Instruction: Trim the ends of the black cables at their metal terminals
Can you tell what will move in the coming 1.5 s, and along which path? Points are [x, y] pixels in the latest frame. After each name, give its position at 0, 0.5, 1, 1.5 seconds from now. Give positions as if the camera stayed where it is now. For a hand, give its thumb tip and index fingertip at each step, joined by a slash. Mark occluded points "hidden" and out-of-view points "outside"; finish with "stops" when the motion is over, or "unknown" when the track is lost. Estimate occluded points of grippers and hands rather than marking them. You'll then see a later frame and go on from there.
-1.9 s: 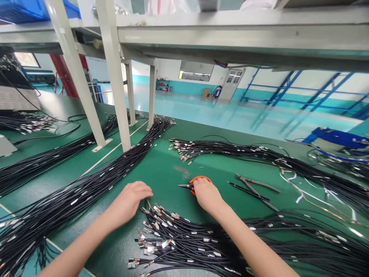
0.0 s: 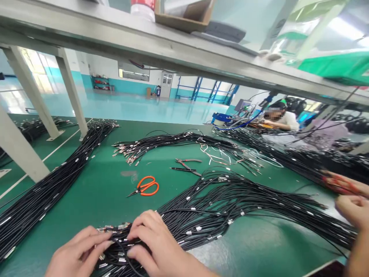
right hand: [128, 251]/[129, 242] [146, 271]/[145, 261] [152, 246]/[159, 244] [144, 227]/[141, 220]

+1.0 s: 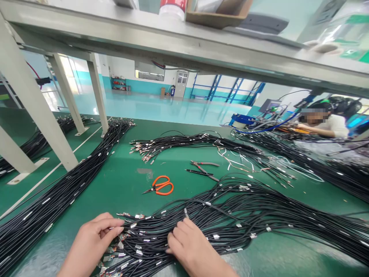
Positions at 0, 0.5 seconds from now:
left hand: [125, 226]/[125, 229] [122, 235]/[128, 240]
right hand: [167, 247]/[173, 246] [159, 227]/[156, 219]

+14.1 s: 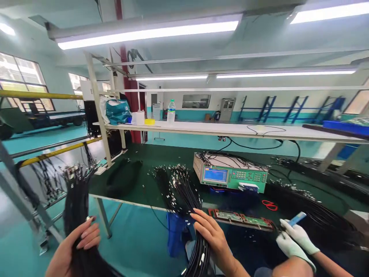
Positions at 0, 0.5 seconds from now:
thick bundle of black cables: [198, 260] [158, 182]
left hand: [91, 223]/[88, 224] [155, 166]/[156, 167]
right hand: [200, 230]/[193, 226] [193, 171]/[191, 173]

